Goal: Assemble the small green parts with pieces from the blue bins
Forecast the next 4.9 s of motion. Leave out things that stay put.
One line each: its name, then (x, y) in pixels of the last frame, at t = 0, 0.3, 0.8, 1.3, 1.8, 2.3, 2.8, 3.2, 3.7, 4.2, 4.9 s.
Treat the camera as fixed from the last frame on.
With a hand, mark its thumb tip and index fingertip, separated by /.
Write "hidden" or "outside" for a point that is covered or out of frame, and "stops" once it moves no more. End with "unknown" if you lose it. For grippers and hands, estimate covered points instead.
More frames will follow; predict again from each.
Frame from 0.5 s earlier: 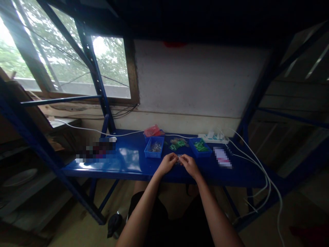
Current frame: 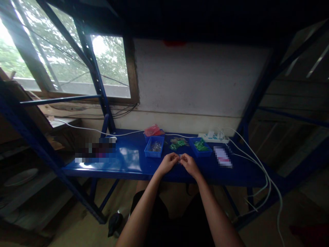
small clear bag of metal pieces: (179, 161) (180, 160) (180, 159) (179, 160) (179, 160) (178, 159) (179, 160) (179, 160) (179, 156) (178, 155) (177, 153)
left hand: (180, 157)/(179, 160) (180, 158)/(179, 160) (181, 160)/(180, 158) (179, 160)/(179, 159) (178, 160)/(179, 159) (178, 161)/(178, 157) (178, 158)/(179, 159) (178, 158)/(178, 159) (177, 155)/(178, 156) (174, 154)/(178, 152) (176, 153)/(175, 151)

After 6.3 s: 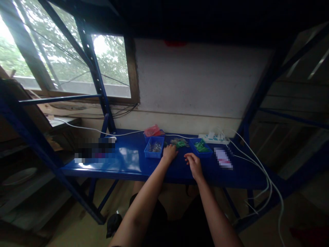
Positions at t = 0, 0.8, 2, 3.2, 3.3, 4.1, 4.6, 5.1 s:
small clear bag of green parts: (174, 147) (178, 153) stops
left hand: (177, 151)/(176, 149) (179, 156)/(177, 152) (181, 157)/(177, 160) (179, 155)/(177, 159) stops
right hand: (187, 156)/(184, 156) (182, 158)/(181, 149) (181, 157)/(181, 159) stops

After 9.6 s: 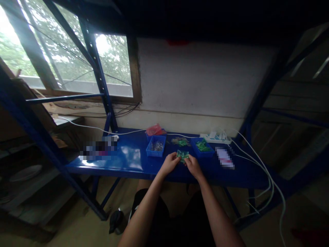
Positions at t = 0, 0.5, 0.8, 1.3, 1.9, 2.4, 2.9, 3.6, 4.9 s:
left hand: (181, 156)/(179, 160) (179, 155)/(180, 157) (178, 156)/(181, 155) (179, 157)/(178, 152) (180, 156)/(179, 158) (179, 156)/(179, 151) (180, 157)/(179, 159) stops

